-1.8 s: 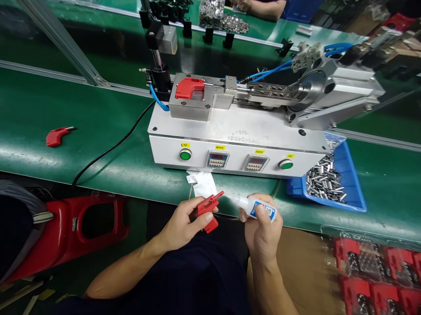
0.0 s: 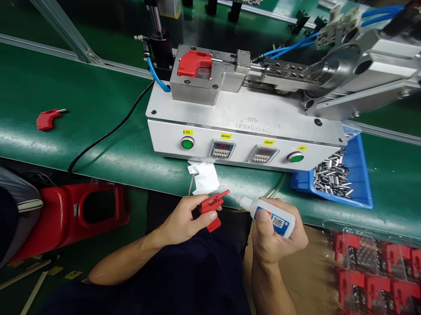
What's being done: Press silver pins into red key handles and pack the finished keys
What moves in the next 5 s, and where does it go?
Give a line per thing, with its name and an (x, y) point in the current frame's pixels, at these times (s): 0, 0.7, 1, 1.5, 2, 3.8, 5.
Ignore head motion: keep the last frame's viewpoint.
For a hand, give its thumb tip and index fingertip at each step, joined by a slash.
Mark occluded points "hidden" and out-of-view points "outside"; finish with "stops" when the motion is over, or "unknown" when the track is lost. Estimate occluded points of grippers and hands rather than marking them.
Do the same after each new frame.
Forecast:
red key handle: (212, 211) (211, 207) (210, 205) (211, 206) (212, 206) (194, 199) (204, 197)
white glue bottle with blue label: (271, 216) (270, 209) (272, 204) (266, 208) (266, 213) (246, 190) (246, 190)
left hand: (217, 211)/(221, 210) (217, 209)/(221, 208) (216, 205)/(219, 206) (217, 207)/(221, 206) (217, 207)/(221, 206) (201, 199)/(198, 190) (209, 198)/(211, 194)
right hand: (260, 204)/(259, 199) (261, 200)/(260, 194) (265, 197)/(261, 192) (256, 201)/(255, 193) (253, 204)/(258, 195) (395, 251)/(378, 237) outside/(403, 169)

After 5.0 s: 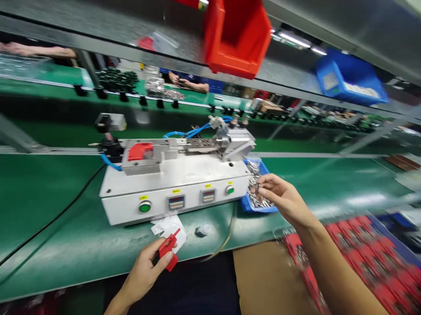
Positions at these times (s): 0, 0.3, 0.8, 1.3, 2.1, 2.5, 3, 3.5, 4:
red key handle: (168, 250) (171, 241) stops
small silver pin: (257, 187) (187, 158) (149, 136) (153, 134) (152, 133) (149, 133) (151, 133) stops
left hand: (173, 248)/(176, 244) (173, 240)/(176, 236) (173, 240)/(173, 241) (172, 241)/(174, 241) (172, 242)/(169, 247) stops
right hand: (257, 189)/(258, 183) (186, 159)/(191, 153) (150, 136)/(151, 137) (156, 132)/(156, 133) (157, 133)/(149, 134) (154, 133)/(148, 134) (155, 132)/(152, 134) (157, 133)/(154, 136) (158, 131)/(157, 136)

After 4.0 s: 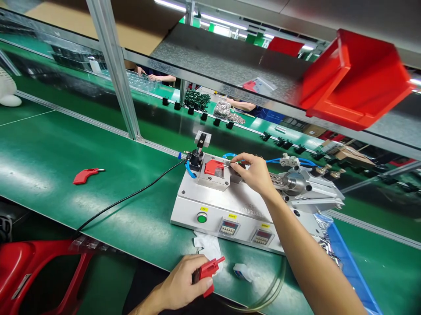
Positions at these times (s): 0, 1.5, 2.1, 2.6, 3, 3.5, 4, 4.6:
red key handle: (209, 273) (208, 274) (207, 276) (205, 267) (204, 192) (206, 164) (220, 164) (218, 167)
red key handle: (212, 167) (212, 167) (254, 151) (298, 198) (343, 237) (358, 246) (373, 266) (314, 285)
left hand: (209, 276)/(203, 278) (209, 276)/(204, 279) (209, 276)/(203, 280) (210, 272)/(211, 265) (214, 195)/(203, 176) (213, 167)/(211, 162) (217, 165)/(215, 163) (215, 166)/(211, 169)
right hand: (232, 161)/(230, 164) (219, 167)/(213, 165) (244, 155)/(244, 159) (288, 206)/(272, 197) (332, 246)/(303, 225) (349, 257)/(311, 231) (366, 275)/(321, 246) (317, 292)/(292, 279)

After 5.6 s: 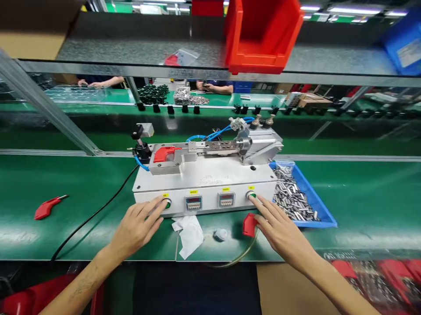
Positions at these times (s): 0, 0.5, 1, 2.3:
red key handle: (250, 225) (251, 220) (234, 242) (206, 275)
left hand: (162, 214)/(169, 203) (160, 208)/(171, 201) (173, 237)/(179, 225) (199, 289)/(206, 264)
right hand: (268, 220)/(257, 222) (259, 218)/(253, 217) (245, 235)/(234, 230) (216, 257)/(209, 238)

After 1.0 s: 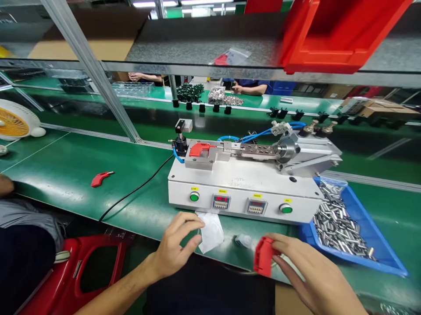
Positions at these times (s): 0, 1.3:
red key handle: (264, 256) (233, 281)
left hand: (199, 233)/(205, 223) (226, 293)/(232, 270)
right hand: (278, 253)/(265, 244) (244, 267)/(238, 244)

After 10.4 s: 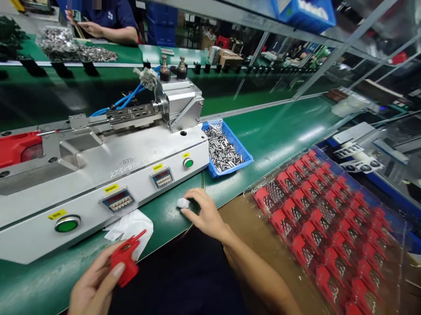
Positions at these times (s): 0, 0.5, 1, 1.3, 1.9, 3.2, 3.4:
red key handle: (16, 149) (16, 149) (16, 149) (16, 149) (16, 149) outside outside
red key handle: (125, 260) (113, 255) (102, 251) (94, 248) (95, 242) (88, 243) (88, 241)
white glue bottle with blue label: (184, 204) (176, 198) stops
right hand: (182, 209)/(183, 202) (218, 153)/(211, 153) (223, 152)/(221, 154) (214, 148)/(217, 152) (78, 143)/(96, 147) (10, 115)/(8, 121) outside

